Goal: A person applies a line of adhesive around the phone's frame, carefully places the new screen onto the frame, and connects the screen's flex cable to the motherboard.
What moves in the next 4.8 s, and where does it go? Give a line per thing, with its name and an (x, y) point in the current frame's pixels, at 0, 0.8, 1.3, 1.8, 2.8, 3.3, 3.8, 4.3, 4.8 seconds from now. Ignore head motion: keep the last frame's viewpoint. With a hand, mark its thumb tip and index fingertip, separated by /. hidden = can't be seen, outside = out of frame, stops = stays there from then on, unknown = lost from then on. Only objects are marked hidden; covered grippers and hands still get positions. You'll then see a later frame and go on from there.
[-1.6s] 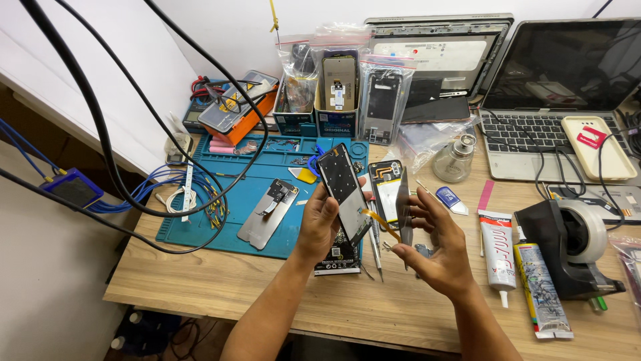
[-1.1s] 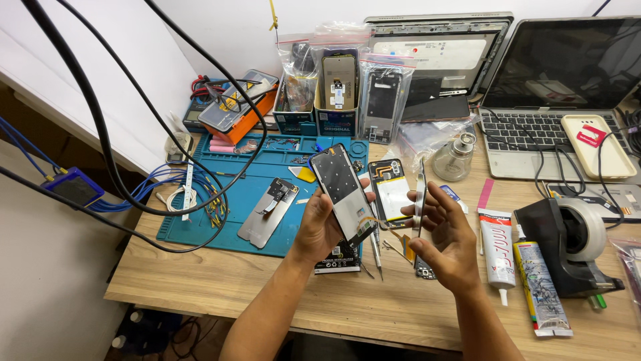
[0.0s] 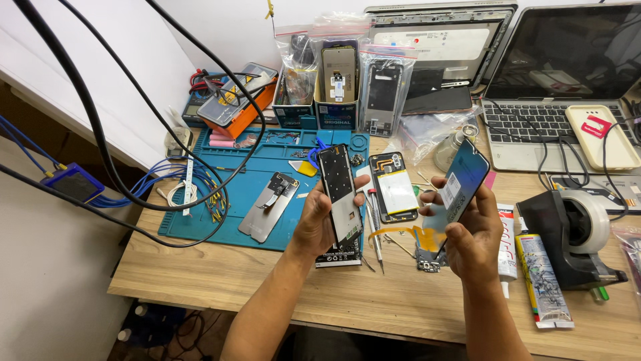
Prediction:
phone frame with motherboard: (340, 196) (345, 195) (341, 190) (325, 183) (359, 200) (360, 198) (355, 200) (347, 201) (347, 200)
new phone screen with orange flex cable: (457, 195) (483, 194) (473, 204) (451, 211) (386, 207) (370, 196) (366, 201) (360, 198) (360, 203)
left hand: (321, 203)/(349, 178) (325, 204)/(352, 179) (323, 203)/(348, 174) (306, 195)/(333, 161) (372, 227)/(366, 201) (373, 231)/(367, 209) (373, 236)/(370, 203) (362, 231)/(367, 199) (358, 212)/(363, 188)
right hand: (451, 233)/(464, 180) (464, 231)/(503, 183) (440, 235)/(501, 193) (425, 244)/(490, 189) (374, 242)/(412, 183) (366, 245)/(395, 190) (361, 247)/(368, 213) (371, 242)/(367, 210) (359, 252)/(371, 203)

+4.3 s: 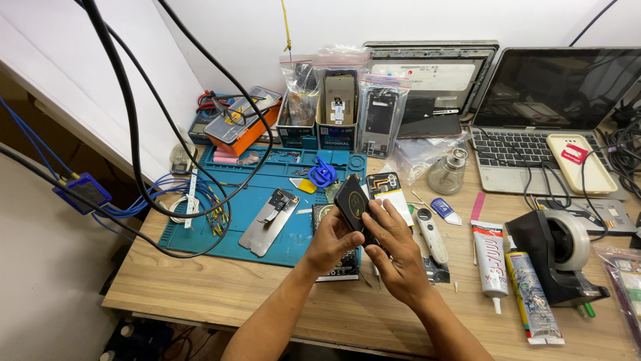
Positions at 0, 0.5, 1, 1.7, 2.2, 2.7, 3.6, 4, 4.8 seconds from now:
phone frame with motherboard: (348, 214) (347, 212) (346, 211) (357, 204) (369, 218) (387, 231) (385, 233) (387, 233) (392, 241)
left hand: (361, 242)/(365, 213) (357, 224)/(361, 203) (341, 211)/(352, 198) (329, 207)/(362, 196) (352, 222)/(383, 214) (377, 237)/(399, 228) (383, 249)/(395, 233) (389, 235)/(400, 233) (399, 246)/(411, 249)
right hand: (370, 253)/(366, 222) (358, 262)/(370, 215) (375, 248)/(369, 223) (388, 234)/(371, 226) (394, 232)/(389, 222) (392, 235)/(395, 227) (398, 230)/(406, 220) (404, 232)/(404, 219) (398, 232)/(400, 231)

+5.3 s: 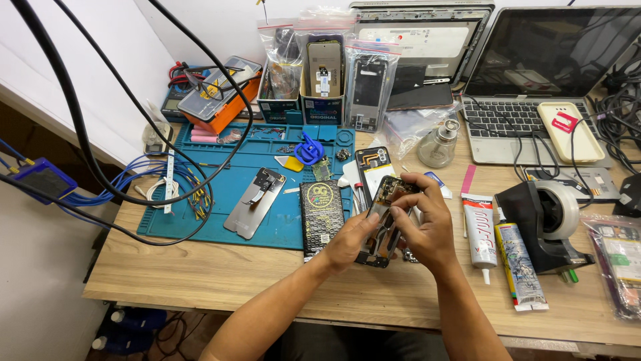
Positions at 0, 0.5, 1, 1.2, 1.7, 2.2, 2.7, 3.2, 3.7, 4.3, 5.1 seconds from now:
left hand: (382, 222)/(407, 220) (387, 226)/(409, 224) (390, 233)/(409, 233) (390, 233)/(409, 238) (382, 211)/(411, 237) (371, 212)/(408, 223) (376, 214)/(407, 225) (378, 219)/(402, 228) (381, 224)/(402, 227) (384, 223)/(405, 232) (381, 221)/(404, 232)
right hand: (394, 214)/(395, 212) (392, 211)/(394, 207) (398, 222)/(404, 193) (397, 226)/(402, 200) (395, 223)/(404, 193) (391, 216)/(404, 183) (394, 222)/(406, 192) (398, 223)/(403, 195) (400, 225)/(402, 198) (401, 226)/(403, 203) (400, 225)/(410, 210)

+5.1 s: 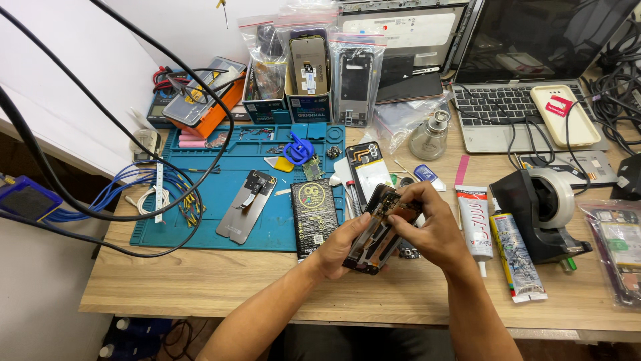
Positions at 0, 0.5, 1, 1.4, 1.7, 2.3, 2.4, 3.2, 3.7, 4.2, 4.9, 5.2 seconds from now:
right hand: (392, 223)/(401, 207) (388, 221)/(382, 218) (391, 228)/(396, 193) (390, 230)/(392, 200) (391, 230)/(388, 207) (392, 228)/(389, 196) (391, 228)/(388, 196) (391, 235)/(390, 216) (389, 229)/(392, 193) (385, 221)/(383, 214) (386, 218)/(384, 217) (386, 223)/(393, 210)

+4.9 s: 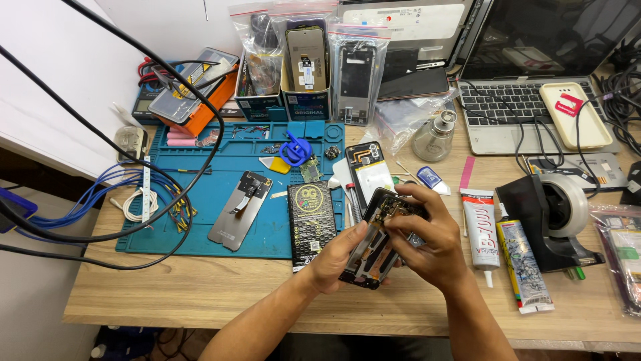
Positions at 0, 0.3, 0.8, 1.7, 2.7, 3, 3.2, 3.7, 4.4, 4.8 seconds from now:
phone frame with motherboard: (379, 241) (375, 242) (376, 250) stops
left hand: (369, 228)/(401, 236) (371, 232)/(398, 239) (375, 241)/(395, 241) stops
right hand: (390, 231)/(388, 230) (389, 235)/(397, 221) (393, 245)/(396, 224) (388, 246)/(384, 229) (387, 243)/(387, 213) (388, 243)/(389, 217) (387, 245)/(385, 221) (393, 246)/(388, 224) (388, 245)/(383, 219) (397, 247)/(386, 219)

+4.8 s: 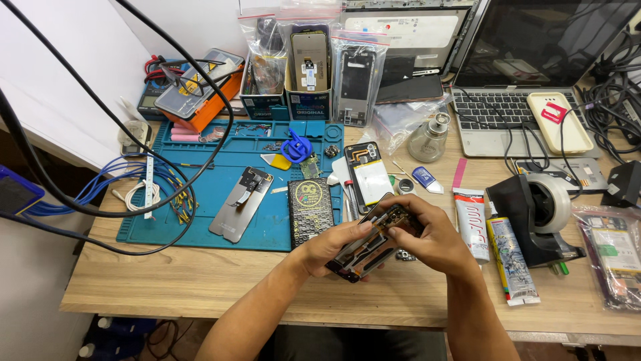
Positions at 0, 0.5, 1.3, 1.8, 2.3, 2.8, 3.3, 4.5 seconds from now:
phone frame with motherboard: (371, 243) (369, 241) (364, 222) (338, 197) (340, 198) (338, 201) (338, 199) (334, 197)
left hand: (370, 232)/(393, 236) (368, 223)/(394, 234) (351, 201)/(392, 213) (323, 200)/(356, 188) (328, 203)/(359, 190) (322, 202)/(357, 187) (350, 227)/(352, 189) (308, 192)/(355, 184)
right hand: (395, 237)/(384, 210) (387, 230)/(390, 194) (392, 208)/(399, 186) (347, 230)/(349, 206) (357, 226)/(355, 206) (363, 219)/(365, 220) (360, 220)/(363, 219) (350, 231)/(339, 231)

